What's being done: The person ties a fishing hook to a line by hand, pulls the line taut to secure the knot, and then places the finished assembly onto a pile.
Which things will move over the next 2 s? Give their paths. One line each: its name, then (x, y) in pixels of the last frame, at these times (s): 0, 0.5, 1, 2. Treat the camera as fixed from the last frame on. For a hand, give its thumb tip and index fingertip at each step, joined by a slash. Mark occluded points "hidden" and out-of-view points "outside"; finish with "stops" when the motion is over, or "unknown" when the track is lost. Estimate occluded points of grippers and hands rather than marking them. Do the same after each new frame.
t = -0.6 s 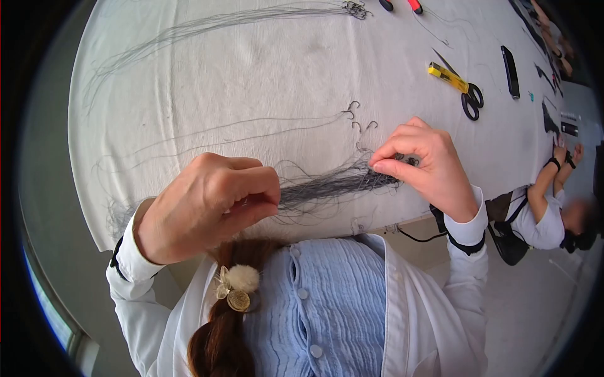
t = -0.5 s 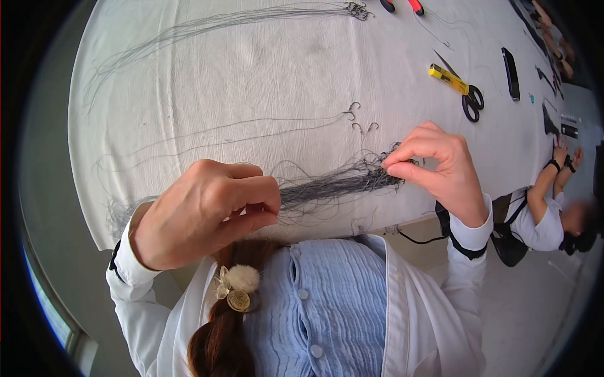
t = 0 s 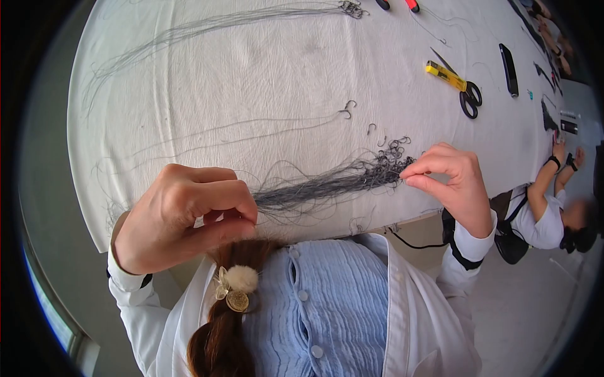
fishing hook with thin line: (400, 177) (422, 160) (386, 166) (371, 172)
left hand: (252, 228)/(246, 228) (207, 204)/(206, 203) (215, 201)/(213, 197) (341, 185)/(346, 167)
right hand: (414, 178)/(409, 172) (430, 167)/(426, 160) (395, 168)/(399, 165) (383, 174)/(386, 171)

